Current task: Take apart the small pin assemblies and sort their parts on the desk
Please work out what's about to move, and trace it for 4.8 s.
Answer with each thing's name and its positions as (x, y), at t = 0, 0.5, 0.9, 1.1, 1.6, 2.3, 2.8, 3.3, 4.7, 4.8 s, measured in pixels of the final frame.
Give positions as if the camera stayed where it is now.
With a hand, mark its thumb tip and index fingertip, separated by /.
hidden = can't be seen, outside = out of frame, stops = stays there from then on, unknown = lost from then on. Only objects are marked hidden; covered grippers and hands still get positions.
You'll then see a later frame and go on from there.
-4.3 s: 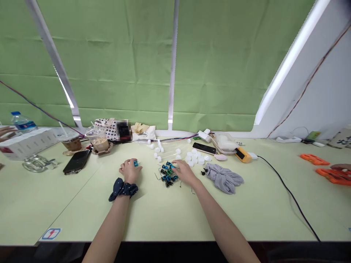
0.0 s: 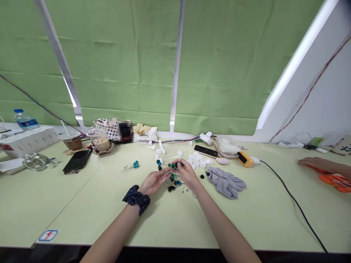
left hand: (166, 171)/(170, 169) (166, 173)/(168, 176) (167, 177)/(170, 173) (169, 184)/(171, 173) (166, 171)/(172, 173) (171, 180)/(172, 173) (173, 179)/(171, 179) (172, 175)/(169, 177) (171, 174)/(169, 179) (171, 175)/(169, 180)
right hand: (178, 163)/(175, 163) (179, 163)/(175, 164) (174, 168)/(175, 168) (174, 167)/(173, 172) (171, 169)/(170, 171) (172, 167)/(171, 164) (173, 166)/(169, 166) (173, 168)/(172, 167) stops

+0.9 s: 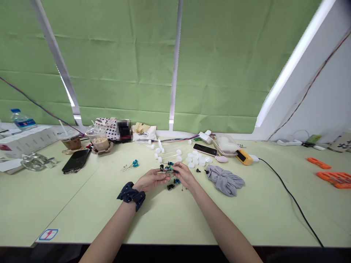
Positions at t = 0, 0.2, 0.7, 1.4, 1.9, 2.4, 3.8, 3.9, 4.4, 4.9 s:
left hand: (167, 176)/(169, 172) (169, 183)/(170, 172) (165, 169)/(171, 172) (170, 179)/(171, 171) (172, 177)/(171, 178) (171, 174)/(168, 175) stops

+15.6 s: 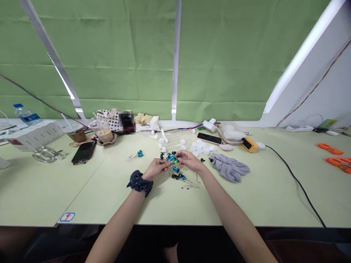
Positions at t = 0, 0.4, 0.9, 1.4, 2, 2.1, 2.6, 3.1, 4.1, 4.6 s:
small black cap: hidden hidden hidden hidden hidden hidden hidden (175, 157) (201, 160) (202, 160)
left hand: (172, 162)/(174, 166) (171, 163)/(172, 166) (171, 162)/(172, 166) (170, 161)/(172, 164) (171, 161)/(171, 164) (171, 162)/(171, 165) (171, 162)/(171, 165) (170, 162)/(171, 165) (166, 157)/(168, 159) (167, 157)/(169, 159)
right hand: (178, 160)/(176, 157) (178, 159)/(180, 158) (177, 155)/(179, 161) (180, 156)/(177, 155) (177, 160)/(178, 158) (177, 157)/(176, 157) (178, 162)/(179, 160) (177, 164)/(174, 160) (202, 157)/(200, 158) (184, 152)/(183, 157)

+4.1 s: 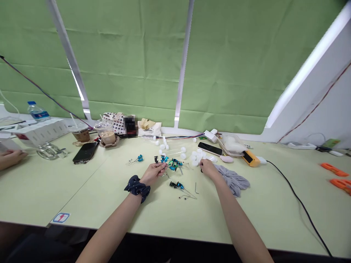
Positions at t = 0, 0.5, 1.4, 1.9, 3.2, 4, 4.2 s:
right hand: (203, 166)/(200, 167) (184, 160)/(183, 165) (178, 169)/(180, 163) (179, 165)/(179, 164) stops

